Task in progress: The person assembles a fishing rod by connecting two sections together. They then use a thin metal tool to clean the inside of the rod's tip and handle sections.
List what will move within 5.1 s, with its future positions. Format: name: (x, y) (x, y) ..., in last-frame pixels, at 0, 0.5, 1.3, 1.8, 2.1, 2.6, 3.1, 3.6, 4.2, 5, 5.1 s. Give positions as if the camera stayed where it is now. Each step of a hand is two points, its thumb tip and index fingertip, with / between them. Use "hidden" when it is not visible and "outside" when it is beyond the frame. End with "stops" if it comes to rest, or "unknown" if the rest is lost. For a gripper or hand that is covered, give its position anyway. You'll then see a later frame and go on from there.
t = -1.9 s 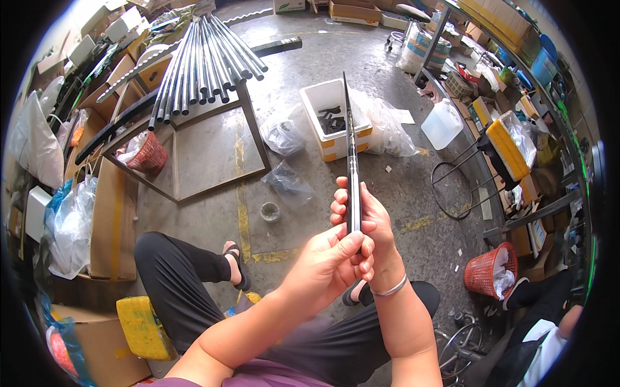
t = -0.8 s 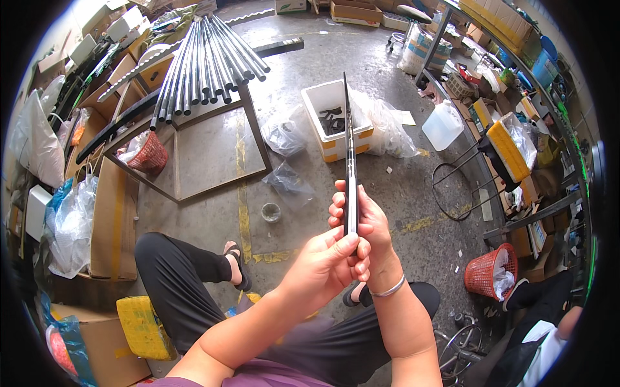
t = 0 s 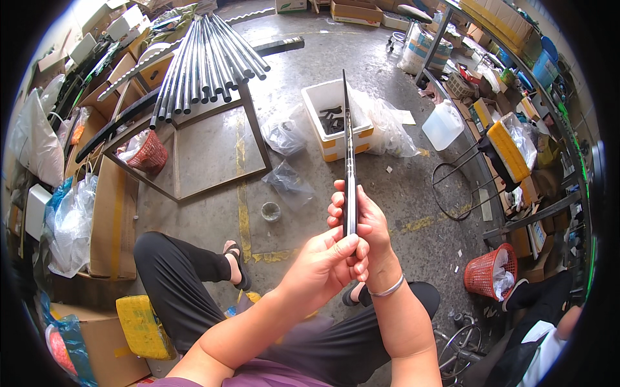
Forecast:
black fishing rod section: (350, 161) (350, 161) (350, 161) (349, 161) (348, 162) (347, 161) (350, 161) (324, 169) (289, 156) (294, 161) (294, 162)
left hand: (352, 233)/(368, 232) (353, 234)/(366, 232) (352, 232)/(365, 233) (348, 230)/(362, 236) (349, 231)/(362, 239) (349, 232)/(360, 240) (350, 245)/(364, 244) (315, 144)/(349, 155) (324, 176)/(326, 186) (319, 178)/(324, 183) (319, 178)/(324, 183)

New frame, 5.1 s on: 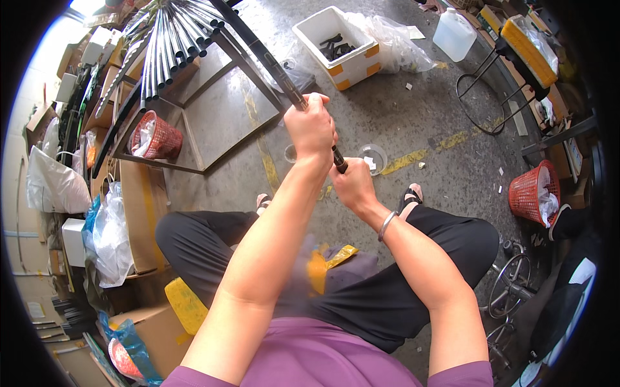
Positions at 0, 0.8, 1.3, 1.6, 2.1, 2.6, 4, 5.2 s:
black fishing rod section: (289, 89) (344, 79) (342, 69) (345, 69) (347, 70) (345, 72) (344, 75) (95, 117)
left hand: (318, 97)/(326, 101) (310, 53)/(337, 66) (349, 161)/(381, 160) (354, 154)/(391, 154) (351, 147)/(392, 150) (350, 149)/(388, 152) (349, 151)/(386, 152) (107, 155)/(115, 144)
right hand: (333, 163)/(339, 175) (368, 125)/(342, 138) (369, 81)/(340, 97) (374, 85)/(344, 95) (375, 87)/(346, 94) (373, 88)/(344, 97) (371, 91)/(342, 98) (354, 96)/(331, 114)

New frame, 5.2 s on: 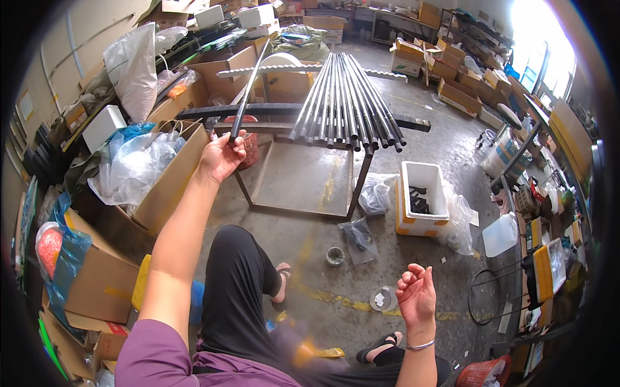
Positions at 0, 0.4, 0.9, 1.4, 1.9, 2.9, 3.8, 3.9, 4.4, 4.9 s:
black fishing rod section: (247, 92) (245, 102) (265, 125) stops
black fishing rod section: (311, 95) (311, 95) (311, 95) (303, 86) (412, 181) (394, 200) (395, 190) stops
left hand: (229, 132)/(244, 133) (227, 138)/(238, 139) (271, 139)/(280, 150) (291, 122)/(293, 131) (407, 239)/(409, 244) (392, 229)/(397, 220) (393, 201)/(395, 201) (392, 200)/(394, 201) (389, 199)/(393, 200) (394, 208)/(396, 207)
right hand: (432, 267)/(413, 268) (428, 265)/(409, 266) (423, 261)/(404, 263) (421, 259)/(402, 260) (431, 263)/(413, 263) (343, 267)/(348, 267) (349, 268)/(349, 273) (351, 266)/(351, 269) (360, 264)/(359, 267) (414, 269)/(415, 276)

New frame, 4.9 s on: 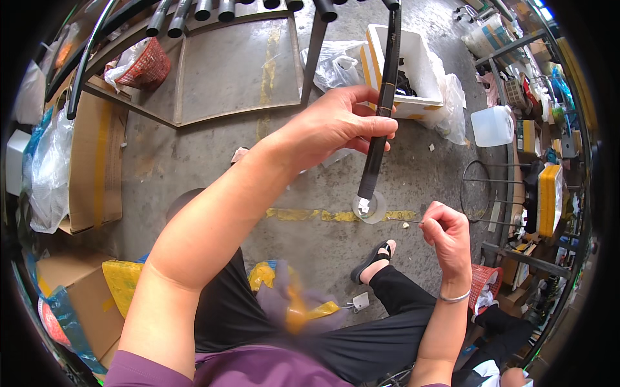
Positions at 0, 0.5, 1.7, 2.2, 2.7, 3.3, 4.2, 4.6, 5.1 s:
black fishing rod section: (389, 73) (401, 94) (391, 85) (387, 79) (387, 78) (383, 76) (380, 74) stops
thin metal stick: (405, 222) (403, 214) (392, 212) (386, 209) (385, 207) (383, 204) (382, 203) (382, 201) (374, 200)
left hand: (395, 125)/(393, 114) (410, 140)/(406, 124) (401, 123)/(405, 121) (391, 110)/(401, 115) (395, 111)/(400, 114) (392, 110)/(400, 109) (381, 102)/(399, 105) (381, 99)/(394, 104) (374, 97)/(396, 99)
right hand: (423, 218)/(425, 228) (424, 220)/(425, 225) (412, 214)/(413, 220) (407, 213)/(410, 216) (405, 214)/(409, 212) (402, 211)/(410, 206) (395, 212)/(410, 207) (394, 212)/(404, 207) (389, 210)/(391, 208)

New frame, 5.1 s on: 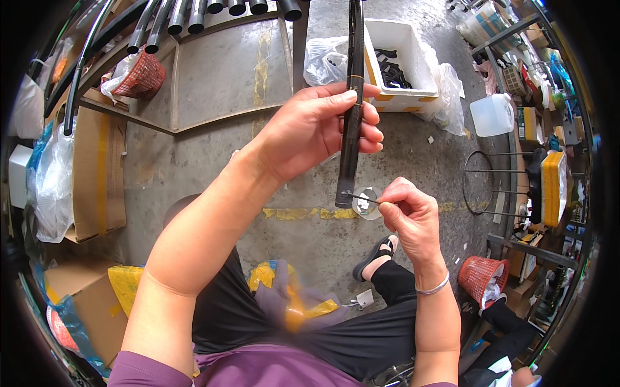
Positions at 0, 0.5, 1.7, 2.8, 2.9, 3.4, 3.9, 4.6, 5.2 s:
black fishing rod section: (356, 66) (351, 65) (344, 64) stops
thin metal stick: (362, 197) (364, 195) (358, 192) (344, 191) (343, 191) (365, 193) (360, 190) (354, 191) (340, 190)
left hand: (350, 92)/(377, 93) (342, 86)/(369, 90) (337, 81)/(366, 84) (335, 80)/(366, 88) (333, 79)/(367, 87) (331, 77)/(365, 85) (331, 75)/(365, 81) (329, 74)/(357, 82) (334, 76)/(361, 84)
right hand: (379, 208)/(380, 205) (384, 200)/(385, 206) (373, 203)/(381, 195) (360, 198)/(362, 198) (359, 197)/(361, 199) (380, 197)/(380, 199) (375, 200)/(379, 197) (370, 199)/(373, 196) (363, 198)/(367, 194)

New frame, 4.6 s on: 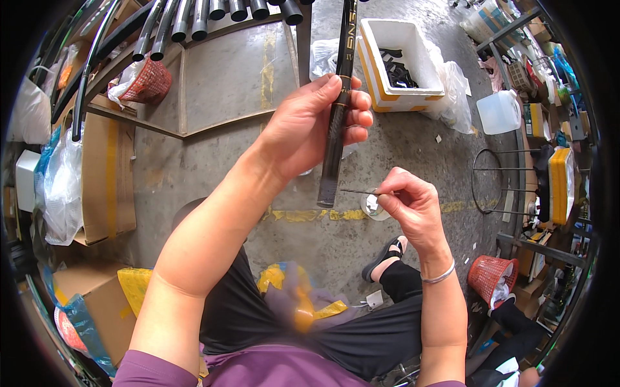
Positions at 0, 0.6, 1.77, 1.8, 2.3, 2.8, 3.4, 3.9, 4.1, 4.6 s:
black fishing rod section: (345, 66) (346, 67) (342, 66) (341, 66) (338, 65) (346, 65) (334, 57) (331, 55) (330, 54) (354, 67)
thin metal stick: (360, 192) (347, 191) (347, 189) (349, 189) (354, 187) hidden hidden (345, 176) (382, 177) (375, 190)
left hand: (332, 76)/(360, 84) (337, 78)/(365, 86) (334, 75)/(363, 78) (333, 75)/(363, 78) (328, 73)/(356, 74) (340, 70)/(365, 73) (327, 60)/(347, 68) (325, 63)/(348, 67) (328, 68)/(344, 69) (368, 92)/(354, 77)
right hand: (377, 200)/(379, 197) (369, 199)/(373, 195) (368, 198)/(369, 195) (369, 198)/(370, 195) (373, 199)/(374, 197) (317, 170)/(318, 170) (321, 176)/(322, 178) (350, 175)/(346, 182) (400, 182)/(396, 189) (401, 194)/(400, 199)

